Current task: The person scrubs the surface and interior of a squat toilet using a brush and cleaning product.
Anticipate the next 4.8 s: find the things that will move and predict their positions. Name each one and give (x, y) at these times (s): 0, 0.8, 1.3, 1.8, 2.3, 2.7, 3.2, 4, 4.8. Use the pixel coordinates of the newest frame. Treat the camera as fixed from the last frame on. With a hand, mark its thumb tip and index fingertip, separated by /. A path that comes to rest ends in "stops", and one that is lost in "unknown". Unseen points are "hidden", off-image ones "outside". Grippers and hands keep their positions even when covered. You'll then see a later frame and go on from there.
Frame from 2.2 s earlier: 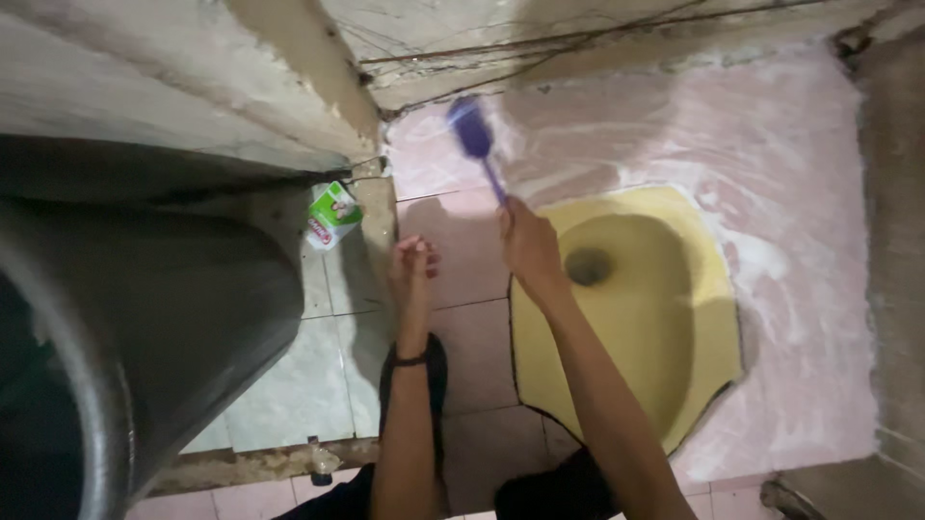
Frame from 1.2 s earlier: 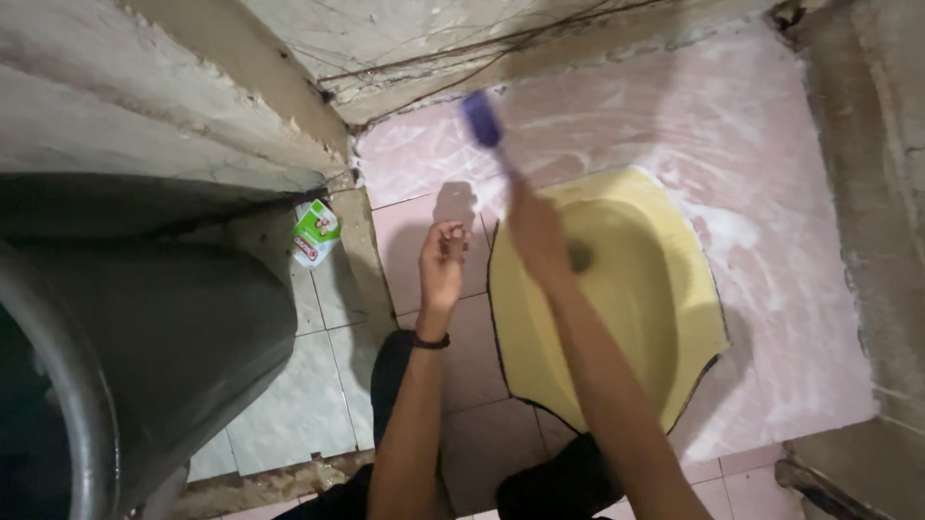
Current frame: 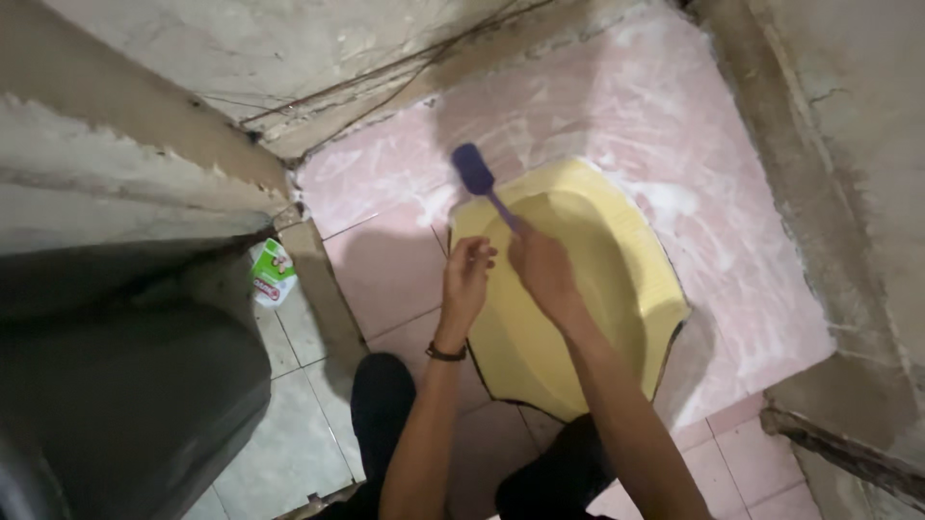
purple long-handled scrub brush: (488, 194) (491, 200) (509, 161) (479, 131) (434, 164) (469, 162) (477, 162) (458, 172) (439, 170)
left hand: (486, 246)/(490, 243) (454, 237)/(457, 231) (436, 240)/(440, 236) (434, 239)/(440, 235) (440, 243)/(445, 237) (459, 243)/(462, 232) (440, 242)/(442, 235) (424, 241)/(429, 235) (413, 238)/(418, 232)
right hand: (523, 230)/(525, 212) (536, 241)/(536, 224) (534, 216)/(538, 195) (495, 174)/(496, 176) (464, 197)/(464, 196) (501, 195)/(503, 186) (499, 209)/(500, 200) (493, 215)/(494, 204) (469, 216)/(470, 206)

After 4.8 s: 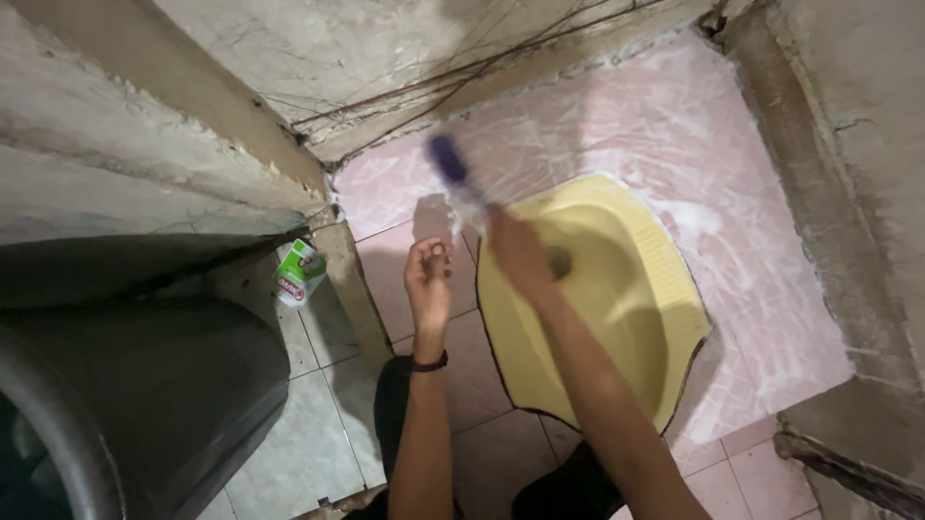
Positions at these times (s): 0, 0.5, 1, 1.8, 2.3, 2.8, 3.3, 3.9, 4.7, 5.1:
purple long-handled scrub brush: (464, 183) (496, 152) (444, 170) (459, 178) (478, 187) (564, 175) (604, 169) (625, 161) (598, 173) (470, 212)
left hand: (437, 249)/(441, 243) (443, 252)/(447, 246) (451, 251)/(457, 245) (427, 254)/(431, 250) (431, 253)/(433, 249) (431, 254)/(433, 248) (433, 256)/(435, 250) (444, 254)/(444, 250) (425, 254)/(426, 247) (411, 251)/(413, 245)
right hand: (492, 229)/(492, 220) (514, 197)/(515, 189) (469, 211)/(471, 208) (488, 225)/(488, 208) (505, 243)/(509, 224) (569, 223)/(575, 217) (618, 211)/(618, 212) (634, 206)/(639, 205) (589, 224)/(594, 215) (509, 271)/(511, 248)

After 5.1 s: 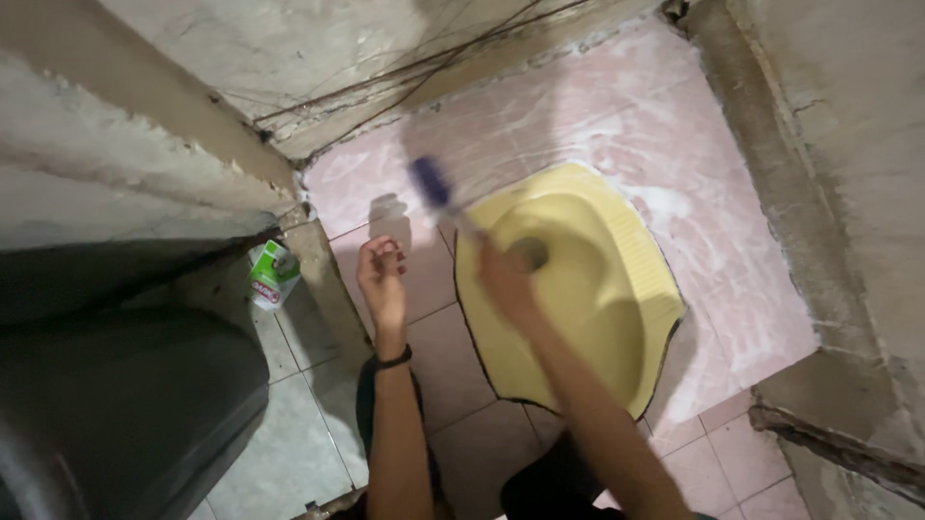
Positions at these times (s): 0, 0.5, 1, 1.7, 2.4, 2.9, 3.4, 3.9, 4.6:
purple long-handled scrub brush: (447, 205) (416, 209) (497, 165) (414, 202) (367, 239) (446, 194) (529, 188) (505, 201) (597, 183)
left hand: (388, 247)/(390, 241) (387, 250)/(388, 243) (368, 262)/(367, 256) (307, 270)/(310, 265) (305, 262)/(307, 257) (314, 258)/(317, 256) (341, 253)/(342, 248) (389, 239)/(393, 234) (414, 238)/(416, 233)
right hand: (488, 263)/(490, 240) (441, 263)/(447, 267) (503, 218)/(510, 212) (441, 254)/(446, 235) (407, 286)/(411, 279) (475, 244)/(479, 237) (543, 240)/(545, 237) (536, 252)/(546, 264) (612, 226)/(609, 234)

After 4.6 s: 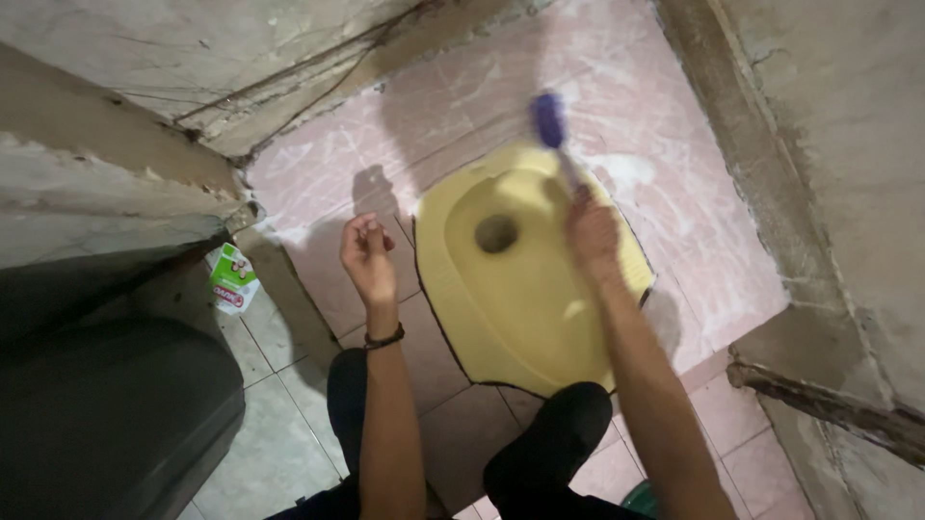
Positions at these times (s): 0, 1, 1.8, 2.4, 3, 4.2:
purple long-handled scrub brush: (558, 149) (420, 210) (540, 137) (474, 167) (446, 188) (503, 166)
left hand: (373, 224)/(375, 219) (378, 225)/(378, 217) (386, 224)/(388, 219) (384, 226)/(386, 220) (397, 228)/(398, 220) (391, 227)/(396, 226)
right hand: (576, 192)/(575, 201) (465, 250)/(466, 244) (562, 185)/(566, 188) (516, 207)/(520, 205) (488, 228)/(495, 221) (518, 221)/(512, 205)

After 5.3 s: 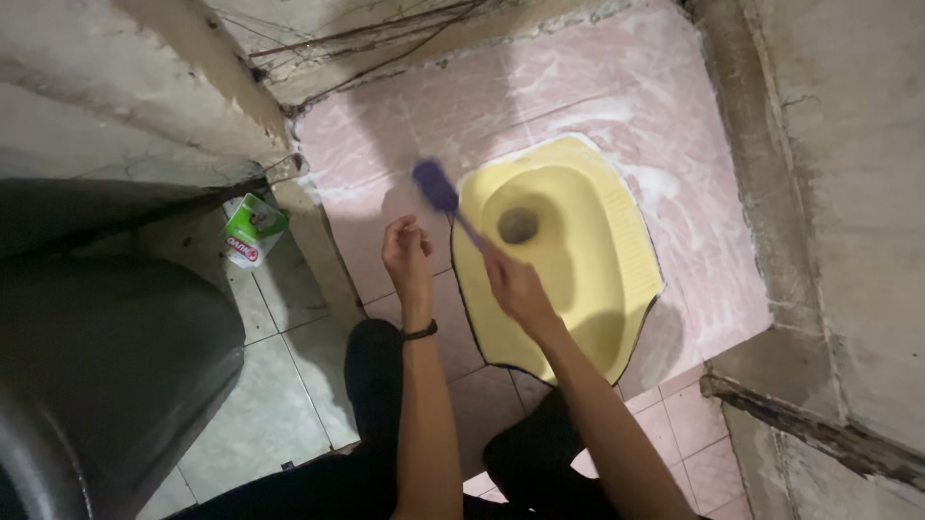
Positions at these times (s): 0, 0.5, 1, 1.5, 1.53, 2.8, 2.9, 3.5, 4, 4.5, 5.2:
purple long-handled scrub brush: (454, 212) (470, 219) (503, 169) (476, 193) (486, 179) (473, 206) (484, 180) (477, 217) (496, 175) (506, 168) (522, 157)
left hand: (412, 226)/(415, 221) (411, 229)/(416, 223) (413, 231)/(418, 227) (418, 232)/(421, 227) (418, 233)/(421, 228) (478, 247)/(475, 244) (488, 253)/(486, 255) (536, 252)/(538, 252) (513, 244)/(522, 247) (506, 243)/(517, 244) (504, 243)/(510, 243)
right hand: (490, 263)/(485, 234) (521, 261)/(517, 243) (532, 224)/(526, 202) (531, 232)/(517, 211) (532, 230)/(519, 209) (533, 227)/(517, 208) (539, 224)/(525, 210) (536, 237)/(524, 230) (541, 225)/(533, 211) (544, 224)/(539, 207) (546, 210)/(544, 187)

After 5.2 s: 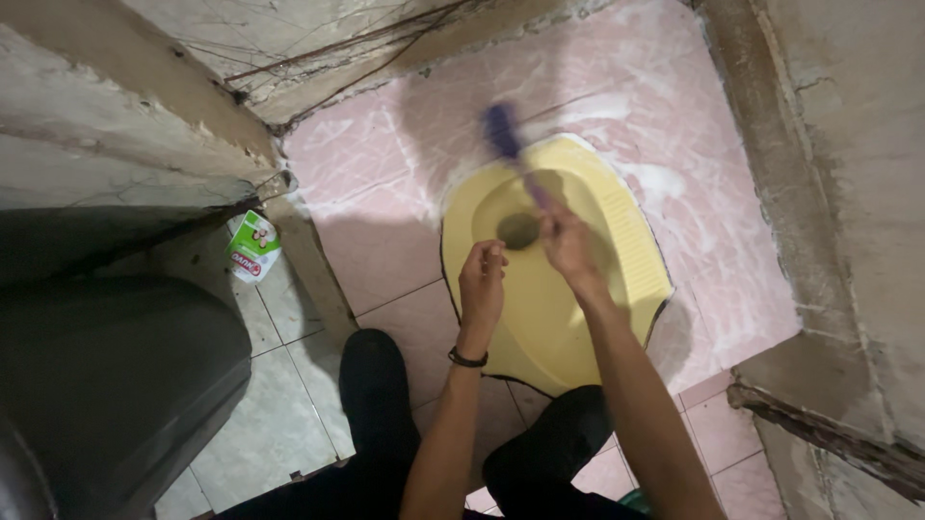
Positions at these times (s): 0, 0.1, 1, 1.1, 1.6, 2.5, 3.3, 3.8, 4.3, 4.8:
purple long-handled scrub brush: (516, 159) (492, 172) (555, 136) (604, 120) (577, 134) (570, 134) (666, 88) (672, 81) (671, 84) (642, 108)
left hand: (497, 247)/(505, 247) (496, 248)/(503, 248) (503, 251)/(508, 250) (503, 253)/(507, 251) (506, 251)/(512, 250) (494, 249)/(500, 248) (589, 198)/(590, 205) (625, 181)/(625, 184) (626, 179)/(627, 181) (615, 185)/(614, 186)
right hand: (541, 212)/(540, 189) (530, 210)/(526, 191) (586, 184)/(586, 173) (617, 169)/(618, 160) (600, 176)/(598, 176) (595, 180)/(588, 178) (692, 147)/(689, 134) (701, 132)/(691, 122) (697, 130)/(688, 124) (677, 153)/(667, 141)

